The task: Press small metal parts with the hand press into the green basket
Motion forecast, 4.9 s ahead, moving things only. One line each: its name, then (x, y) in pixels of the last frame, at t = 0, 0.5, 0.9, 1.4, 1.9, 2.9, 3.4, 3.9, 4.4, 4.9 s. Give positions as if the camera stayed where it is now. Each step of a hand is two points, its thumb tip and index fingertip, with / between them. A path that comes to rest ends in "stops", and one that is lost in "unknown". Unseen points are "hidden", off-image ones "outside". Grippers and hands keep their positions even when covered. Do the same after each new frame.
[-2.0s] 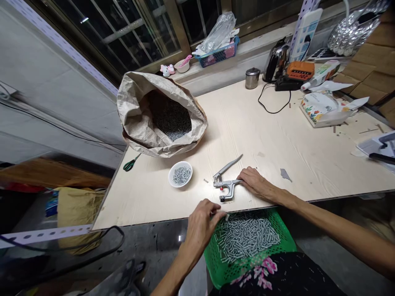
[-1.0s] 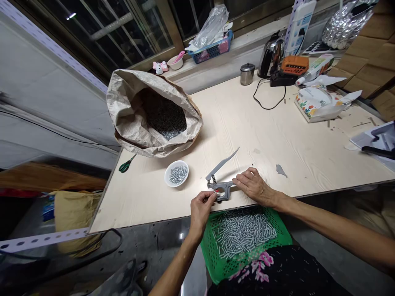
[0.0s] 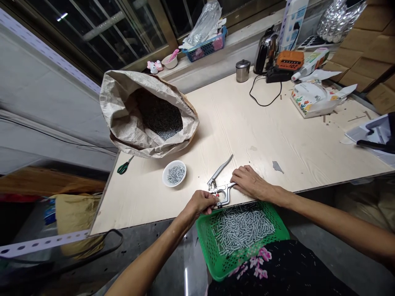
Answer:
silver hand press pliers: (222, 185) (223, 184) (224, 184) (228, 179) (226, 178) (216, 187) (215, 184) stops
small metal pin: (218, 199) (218, 199) (219, 199) hidden hidden (210, 197) (205, 199) hidden hidden hidden
left hand: (221, 199)/(213, 206) (225, 198)/(216, 205) (223, 198)/(216, 206) (232, 186)/(227, 170) (226, 185)/(223, 174) (210, 198)/(208, 205) (200, 199)/(201, 200) (176, 173)/(177, 175) (171, 175)/(173, 178) (182, 179)/(183, 174)
right hand: (233, 183)/(233, 183) (236, 194)/(224, 171) (235, 188)/(225, 170) (238, 186)/(231, 173) (233, 185)/(228, 171) (229, 164)/(227, 166) (230, 161)/(227, 163) stops

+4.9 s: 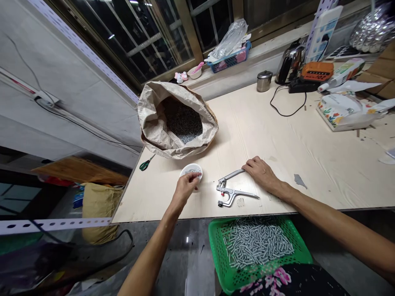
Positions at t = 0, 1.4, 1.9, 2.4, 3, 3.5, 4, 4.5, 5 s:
silver hand press pliers: (231, 189) (230, 194) (232, 193) (233, 192) (241, 188) (243, 187) (230, 195) (228, 190) (226, 189)
small metal pin: (199, 175) (227, 204) (227, 206) (227, 206) hidden hidden (221, 205) (220, 202) (219, 202)
left hand: (200, 180)/(201, 176) (228, 203)/(225, 210) (228, 204)/(225, 212) (228, 204)/(224, 212) (243, 198)/(242, 177) (243, 192)/(240, 188) (221, 201)/(215, 209) (222, 201)/(217, 210) (220, 197)/(217, 206)
right hand: (248, 169)/(244, 169) (244, 192)/(244, 195) (245, 201)/(236, 176) (247, 199)/(236, 175) (252, 200)/(244, 181) (248, 190)/(248, 187) (246, 199)/(246, 195) (242, 190)/(244, 194) (240, 186)/(240, 185)

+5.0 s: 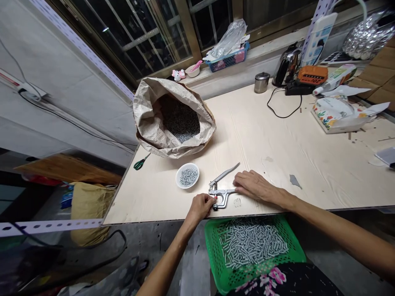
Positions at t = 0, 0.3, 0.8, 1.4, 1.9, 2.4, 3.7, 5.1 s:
silver hand press pliers: (223, 189) (224, 189) (223, 190) (222, 190) (223, 192) (223, 190) (223, 194) (234, 187)
small metal pin: hidden hidden hidden hidden (215, 186) (210, 196) (217, 205) hidden
left hand: (217, 196)/(213, 206) (209, 202)/(211, 206) (190, 176)/(191, 179) (187, 174)/(189, 177) (218, 190)/(218, 189) (214, 196)/(212, 197) (219, 206)/(216, 209) (235, 195)/(234, 184)
right hand: (237, 185)/(236, 185) (237, 171)/(229, 168) (235, 172)/(229, 169) (235, 171)/(229, 167) (218, 184)/(216, 185) (235, 191)/(235, 190) (237, 192)/(239, 196) (242, 194)/(237, 186)

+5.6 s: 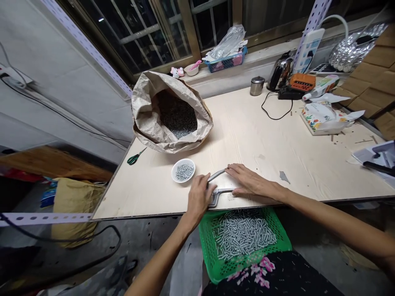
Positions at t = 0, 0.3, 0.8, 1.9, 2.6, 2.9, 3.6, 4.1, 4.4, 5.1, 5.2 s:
small metal pin: hidden hidden hidden hidden hidden (190, 170) (185, 173) (193, 183) (205, 187) (210, 192) (210, 192)
left hand: (213, 185)/(211, 176) (204, 195)/(200, 203) (206, 204)/(205, 207) (186, 173)/(189, 174) (183, 168)/(182, 170) (192, 169)/(190, 170) (186, 173)/(185, 174) (195, 184)/(193, 183) (207, 187)/(206, 190) (212, 192)/(208, 195) (213, 193)/(209, 196)
right hand: (232, 191)/(225, 174) (225, 194)/(224, 188) (226, 180)/(227, 182) (226, 180)/(227, 182) (226, 180)/(227, 181) (201, 168)/(200, 165) (186, 168)/(186, 172) (216, 177)/(215, 176) (226, 181)/(227, 183) (228, 182)/(229, 187) (228, 182)/(229, 187)

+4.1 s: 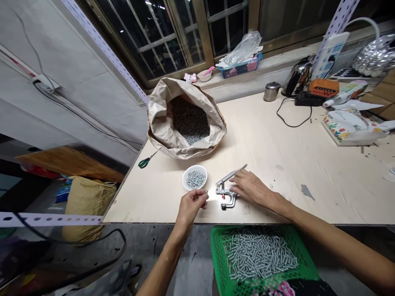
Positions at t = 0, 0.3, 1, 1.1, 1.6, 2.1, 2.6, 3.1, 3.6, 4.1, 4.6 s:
silver hand press pliers: (230, 190) (230, 190) (232, 194) (232, 194) (231, 194) (234, 198) (237, 198) (235, 197) (238, 200) (243, 197) (247, 196)
small metal pin: (207, 192) (220, 197) (224, 203) (225, 203) (226, 208) (229, 213) (229, 213) (229, 212) (230, 213) hidden hidden
left hand: (210, 194)/(207, 193) (222, 197)/(220, 200) (227, 203)/(223, 206) (228, 204)/(223, 207) (231, 210)/(223, 212) (236, 215)/(226, 219) (235, 215)/(228, 217) (236, 214)/(229, 217) (237, 214)/(230, 216) (242, 207)/(240, 194) (249, 200)/(247, 197)
right hand: (231, 187)/(230, 185) (241, 191)/(243, 194) (244, 193)/(245, 198) (244, 193)/(245, 198) (243, 194)/(245, 199) (246, 198)/(248, 203) (245, 186)/(242, 185) (240, 191)/(236, 175) (255, 207)/(243, 183) (254, 205)/(244, 186) (253, 197)/(254, 197)

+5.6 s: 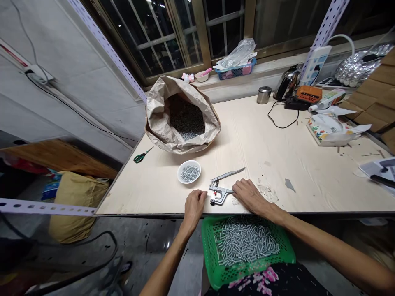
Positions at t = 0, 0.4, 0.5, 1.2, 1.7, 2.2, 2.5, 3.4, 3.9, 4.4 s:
silver hand press pliers: (223, 188) (223, 185) (225, 181) (225, 183) (224, 183) (224, 184) (224, 184) (224, 183) (225, 177) (224, 179)
small metal pin: hidden hidden hidden hidden hidden hidden hidden (198, 176) (213, 186) (216, 187)
left hand: (206, 192)/(207, 197) (211, 186)/(213, 190) (212, 188)/(214, 189) (186, 172)/(187, 174) (187, 165)/(188, 163) (186, 167)/(187, 169) (186, 169)/(186, 170) (199, 177)/(199, 177) (215, 185)/(213, 187) (216, 186)/(217, 186)
right hand: (234, 192)/(235, 193) (236, 188)/(236, 190) (238, 185)/(238, 187) (236, 187)/(237, 190) (235, 187)/(236, 190) (235, 187)/(236, 190) (235, 187)/(235, 190) (234, 188)/(233, 189) (233, 178)/(236, 183) (233, 181)/(233, 183)

